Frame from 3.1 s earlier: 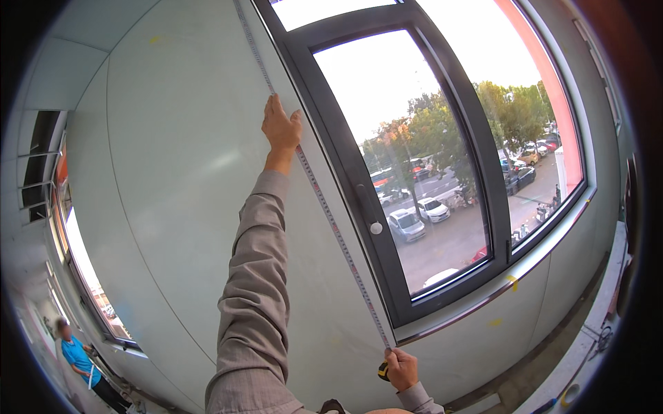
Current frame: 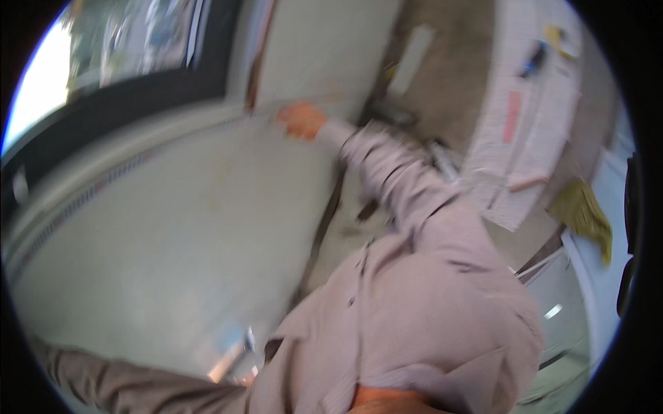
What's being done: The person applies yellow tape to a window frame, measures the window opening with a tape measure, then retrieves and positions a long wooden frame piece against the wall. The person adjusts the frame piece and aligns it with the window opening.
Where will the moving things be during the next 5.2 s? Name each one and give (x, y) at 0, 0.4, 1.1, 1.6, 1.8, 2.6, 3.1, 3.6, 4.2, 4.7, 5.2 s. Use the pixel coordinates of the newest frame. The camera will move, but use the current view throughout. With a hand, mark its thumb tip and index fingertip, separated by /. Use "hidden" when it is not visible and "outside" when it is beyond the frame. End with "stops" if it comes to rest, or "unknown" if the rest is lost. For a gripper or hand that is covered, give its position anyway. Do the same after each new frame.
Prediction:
yellow and black tape measure: (296, 126) (370, 234) (494, 302) (580, 276) (615, 246) hidden hidden hidden hidden hidden hidden
right hand: (271, 124)/(275, 125) (335, 210)/(342, 200) (496, 280)/(495, 267) (595, 264)/(589, 252) (622, 227)/(617, 218) unknown

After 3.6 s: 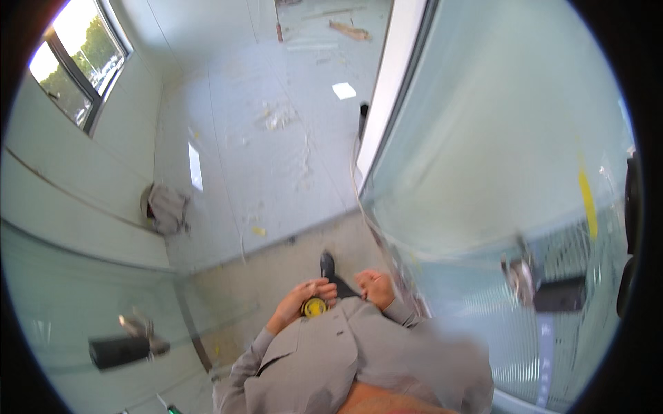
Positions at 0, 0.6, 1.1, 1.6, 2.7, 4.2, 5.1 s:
yellow and black tape measure: (315, 307) (253, 129) (269, 101) hidden hidden outside outside
left hand: (314, 288)/(327, 283) (253, 116)/(259, 118) (273, 96)/(272, 97) (278, 89)/(275, 92) (338, 33)/(336, 36) outside outside
right hand: (358, 273)/(355, 280) (299, 101)/(298, 108) (359, 9)/(363, 8) outside outside outside outside

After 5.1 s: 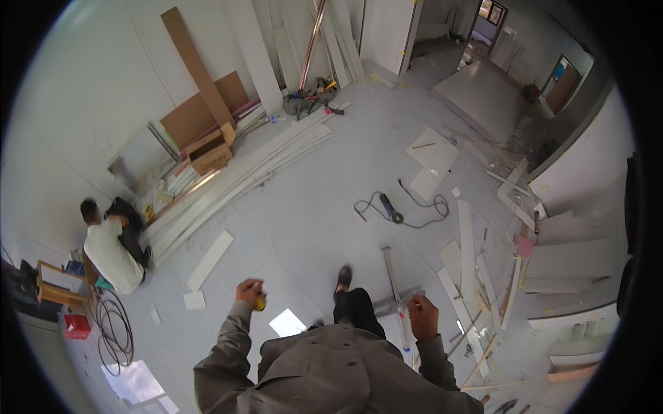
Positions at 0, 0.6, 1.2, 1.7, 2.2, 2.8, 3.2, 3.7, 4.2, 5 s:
yellow and black tape measure: (259, 302) (331, 147) (356, 82) (359, 64) (357, 50) (363, 53) (360, 49) (357, 52) (389, 44) (432, 35)
shiny copper trim strip: (313, 43) (313, 43) (313, 43) (313, 43) (313, 43) (314, 9) (325, 0) outside outside hidden
left hand: (259, 284)/(262, 283) (334, 133)/(338, 132) (358, 75)/(361, 79) (357, 58)/(360, 62) (350, 46)/(352, 49) (353, 50)/(354, 54) (351, 47)/(353, 49) (353, 48)/(356, 53) (391, 43)/(392, 48) (433, 35)/(435, 38)
right hand: (409, 303)/(410, 304) (367, 129)/(368, 131) (415, 82)/(416, 84) (376, 14)/(377, 13) outside outside outside (397, 61)/(396, 64) (421, 59)/(422, 62) (451, 51)/(452, 53)

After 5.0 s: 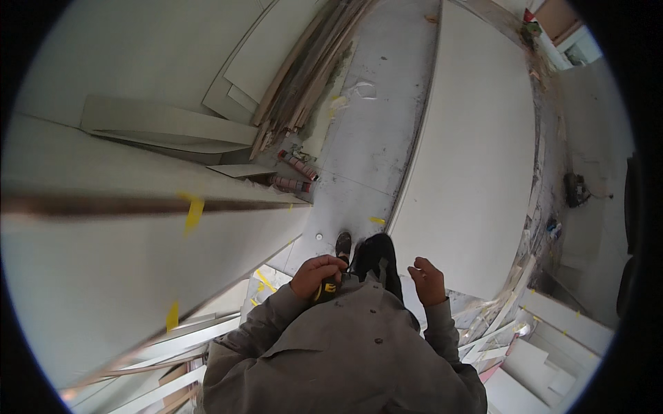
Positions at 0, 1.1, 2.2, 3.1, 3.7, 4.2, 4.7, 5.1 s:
yellow and black tape measure: (327, 288) (385, 20) (367, 29) (357, 21) stops
bundle of trim strips tied with clear plastic: (306, 72) (306, 72) (306, 72) (306, 72) (306, 72) (312, 85) (314, 81) (340, 88)
left hand: (333, 266)/(343, 266) (373, 12)/(377, 15) (359, 31)/(362, 30) (350, 26)/(352, 24) stops
right hand: (409, 270)/(413, 261) (420, 24)/(413, 19) (325, 46)/(321, 47) (314, 58)/(313, 59) (320, 61)/(314, 61) (319, 61)/(313, 62) (325, 57)/(325, 58) (342, 58)/(337, 59)

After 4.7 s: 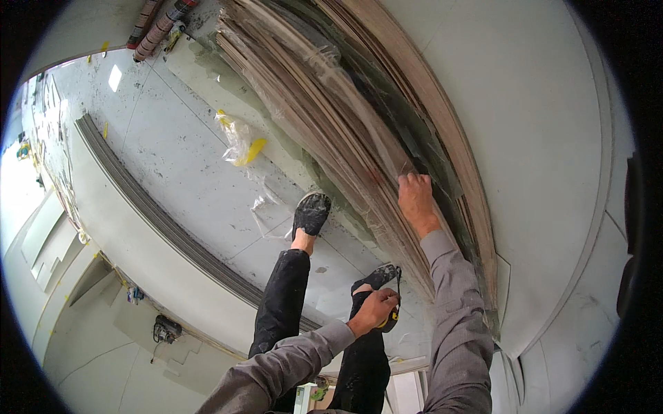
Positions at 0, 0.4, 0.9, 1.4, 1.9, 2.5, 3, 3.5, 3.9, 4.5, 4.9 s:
yellow and black tape measure: (388, 318) (390, 319) (391, 315) (392, 314) (390, 315) (388, 313) (389, 317) (397, 311) (395, 315) (393, 316) (399, 309)
bundle of trim strips tied with clear plastic: (371, 124) (321, 160) (315, 154) (323, 166) (330, 168) (338, 157) stops
narrow bundle of brown trim strips: hidden (364, 133) (364, 133) (364, 133) (364, 133) (364, 133) (364, 122) (359, 97) (354, 98) stops
wide bundle of brown trim strips: hidden hidden hidden (343, 136) (343, 136) (343, 136) (343, 136) (343, 136) (336, 117) (340, 123) (337, 115)
left hand: (396, 298)/(399, 299) (397, 298)/(399, 301) (397, 294)/(398, 297) (399, 294)/(400, 295) (396, 293)/(397, 296) (394, 291)/(396, 295) (396, 295)/(397, 298) (404, 289)/(405, 291) (402, 292)/(405, 293) (399, 293)/(404, 293) (402, 285)/(406, 287)
right hand: (403, 184)/(403, 182) (374, 212)/(380, 202) (368, 222)/(374, 214) (389, 240)/(396, 234) (389, 238)/(397, 230) (384, 214)/(396, 206) (399, 183)/(412, 167) (390, 174)/(399, 163) (372, 160)/(386, 146) (369, 164)/(379, 162) (378, 162)/(384, 164)

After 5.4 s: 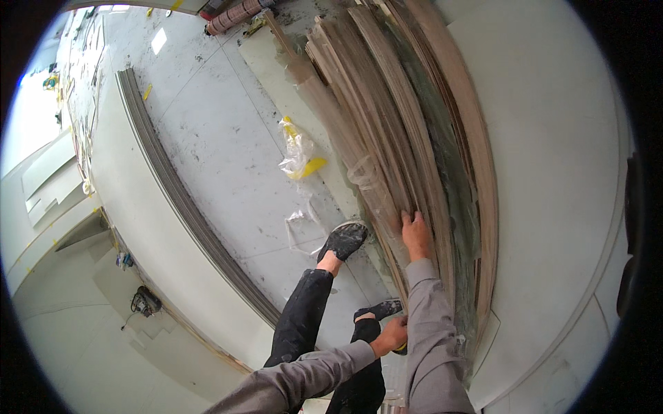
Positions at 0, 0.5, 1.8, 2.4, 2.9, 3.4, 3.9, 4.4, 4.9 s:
yellow and black tape measure: (400, 347) (398, 352) (405, 342) (407, 339) (399, 341) (392, 342) (373, 341) (355, 343) (353, 341)
bundle of trim strips tied with clear plastic: (373, 190) (361, 196) stops
narrow bundle of brown trim strips: (427, 155) (427, 155) (427, 155) (427, 155) (413, 146) (406, 164) (411, 194) hidden hidden
wide bundle of brown trim strips: (394, 160) (377, 166) (380, 164) (380, 164) (380, 164) (380, 164) (380, 164) hidden hidden
long greenish plastic wrapping: (456, 181) (456, 181) (456, 181) (456, 181) (456, 181) (456, 181) (456, 181) (401, 268) (399, 225)
left hand: (415, 323)/(416, 323) (415, 335)/(415, 325) (413, 319)/(416, 319) (415, 318)/(414, 320) (408, 321)/(409, 323) (401, 321)/(403, 325) (385, 322)/(388, 326) (370, 327)/(370, 331) (366, 326)/(366, 329)
right hand: (404, 213)/(415, 213) (387, 219)/(403, 217) (412, 193)/(422, 184) (410, 199)/(417, 186) (421, 195)/(434, 181) (407, 202)/(421, 187) (449, 237)/(463, 235) (384, 275)/(386, 271) (413, 240)/(419, 237)

